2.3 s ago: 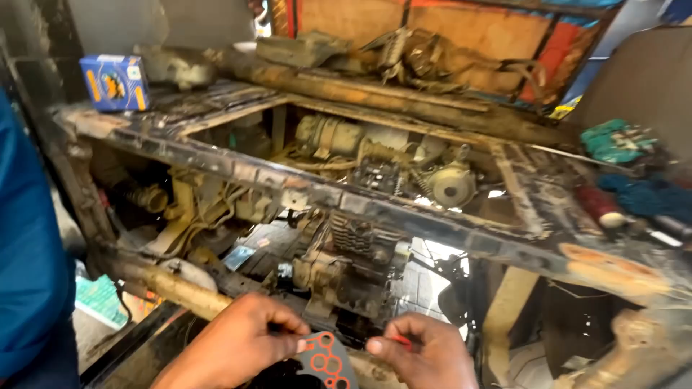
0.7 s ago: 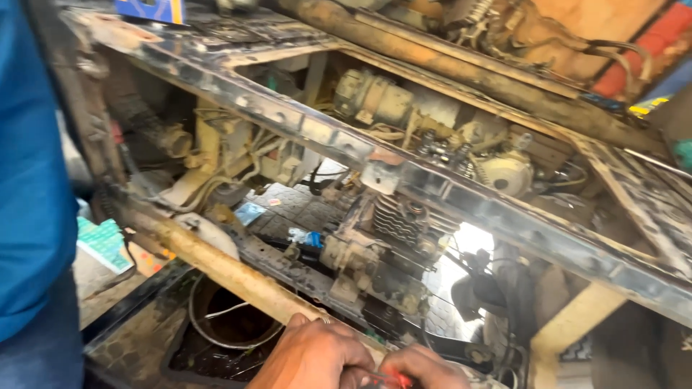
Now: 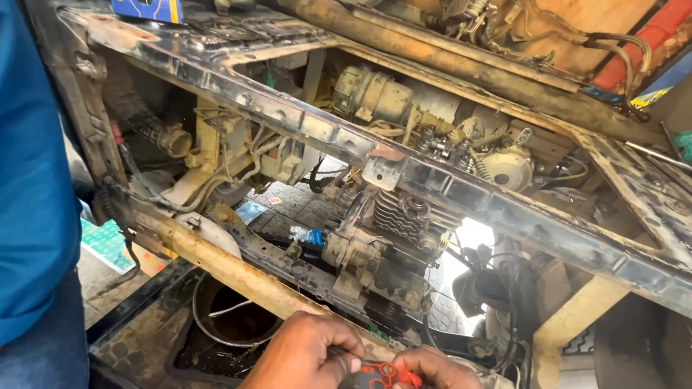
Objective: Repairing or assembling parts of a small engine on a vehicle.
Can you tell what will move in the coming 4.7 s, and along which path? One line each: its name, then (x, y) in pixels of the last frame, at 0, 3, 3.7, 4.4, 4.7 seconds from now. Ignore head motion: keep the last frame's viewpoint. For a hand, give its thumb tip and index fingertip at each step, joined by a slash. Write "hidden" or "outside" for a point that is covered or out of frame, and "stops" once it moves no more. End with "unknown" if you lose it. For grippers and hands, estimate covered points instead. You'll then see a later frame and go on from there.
grey engine gasket with red sealant: (378, 376) (350, 333) (405, 347) (411, 357) (404, 350)
left hand: (352, 366)/(354, 356) (336, 318)/(330, 300) (382, 359)/(394, 307) (386, 370)/(404, 316) (382, 367)/(393, 311)

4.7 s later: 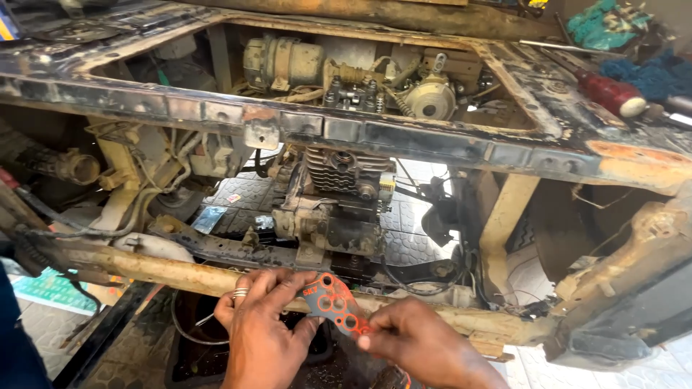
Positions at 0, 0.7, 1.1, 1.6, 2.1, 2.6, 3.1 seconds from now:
grey engine gasket with red sealant: (336, 304) (318, 299) (318, 299) (310, 292) (310, 290) (304, 279) (302, 276)
left hand: (319, 326)/(314, 272) (294, 315)/(284, 266) (292, 312)/(279, 266) (283, 307)/(267, 264) (282, 303)/(262, 260) (271, 296)/(247, 257) (267, 294)/(241, 258)
right hand: (361, 343)/(377, 350) (377, 338)/(376, 325) (373, 324)/(377, 329) (376, 334)/(371, 320) (376, 321)/(375, 314) (374, 304)/(375, 306) (383, 301)/(387, 305)

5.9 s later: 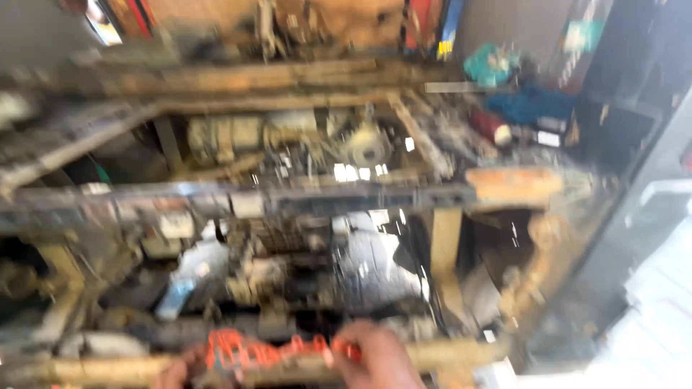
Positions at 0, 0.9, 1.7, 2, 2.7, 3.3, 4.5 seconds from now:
grey engine gasket with red sealant: (266, 353) (235, 328) (223, 322) (221, 317) (219, 317) (229, 323) (230, 327)
left hand: (229, 369)/(202, 344) (209, 364)/(182, 356) (200, 362)/(172, 359) (202, 360)/(178, 358) (204, 359)/(172, 359) (226, 363)/(205, 367) (210, 358)/(179, 348)
right hand: (329, 354)/(337, 349) (322, 337)/(329, 348) (311, 362)/(317, 362) (317, 354)/(316, 358) (314, 365)/(320, 364) (326, 342)/(335, 349) (323, 349)/(325, 317)

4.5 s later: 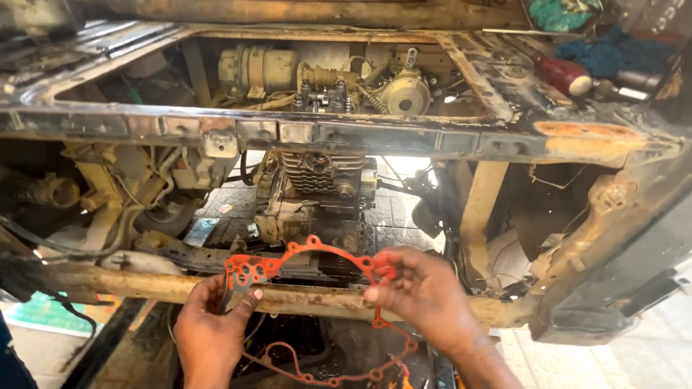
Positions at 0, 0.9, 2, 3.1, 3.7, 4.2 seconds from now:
grey engine gasket with red sealant: (277, 264) (284, 267) (257, 255) (255, 259) (337, 295) (334, 296)
left hand: (254, 291)/(225, 280) (258, 295)/(228, 280) (241, 294)/(218, 291) (254, 299)/(229, 308) (331, 325)/(299, 267) (323, 315)/(317, 295)
right hand: (372, 292)/(374, 262) (389, 268)/(379, 268) (356, 301)/(357, 302) (379, 283)/(382, 294) (363, 290)/(364, 286) (350, 287)/(363, 299)

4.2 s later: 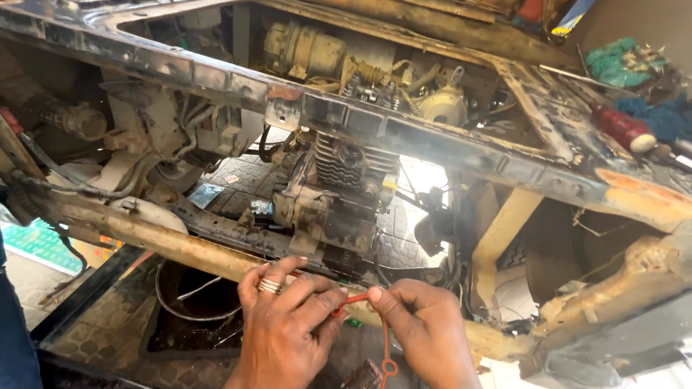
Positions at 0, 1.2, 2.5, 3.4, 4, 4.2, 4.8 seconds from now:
grey engine gasket with red sealant: (357, 299) (350, 276) (349, 275) (340, 275) (346, 287) (339, 280) (338, 270)
left hand: (344, 317)/(344, 295) (321, 302)/(311, 285) (308, 296)/(295, 280) (298, 290)/(283, 274) (299, 293)/(289, 275) (292, 286)/(276, 271) (288, 284)/(272, 268)
right hand: (374, 294)/(382, 309) (364, 301)/(362, 297) (369, 306)/(366, 293) (360, 310)/(361, 299) (362, 294)/(355, 304) (354, 310)/(354, 296) (357, 300)/(357, 308)

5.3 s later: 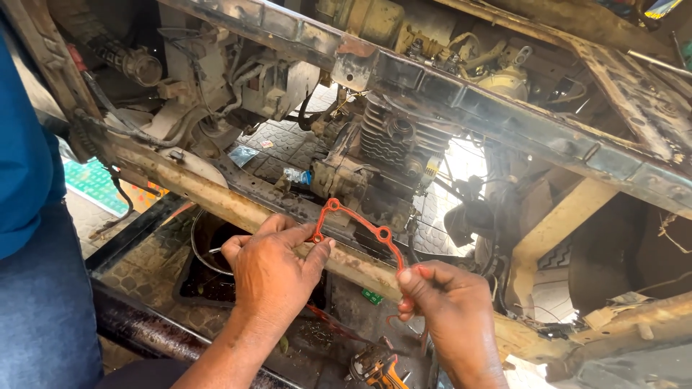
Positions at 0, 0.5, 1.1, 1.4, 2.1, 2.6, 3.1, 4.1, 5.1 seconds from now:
grey engine gasket with red sealant: (381, 233) (378, 239) (370, 236) (377, 234) (373, 241) (389, 251) (388, 269) (383, 257) (381, 274)
left hand: (329, 245)/(312, 229) (327, 245)/(308, 230) (319, 244)/(308, 230) (318, 242)/(308, 233) (310, 235)/(295, 228) (358, 252)/(356, 205) (371, 268)/(382, 252) (355, 248)/(359, 233) (362, 272)/(377, 261)
right hand: (402, 275)/(402, 281) (394, 274)/(406, 285) (403, 295)/(396, 273) (415, 276)/(414, 286) (397, 285)/(399, 275) (404, 279)/(401, 265) (396, 290)/(398, 274) (403, 283)/(415, 286) (392, 295)/(398, 295)

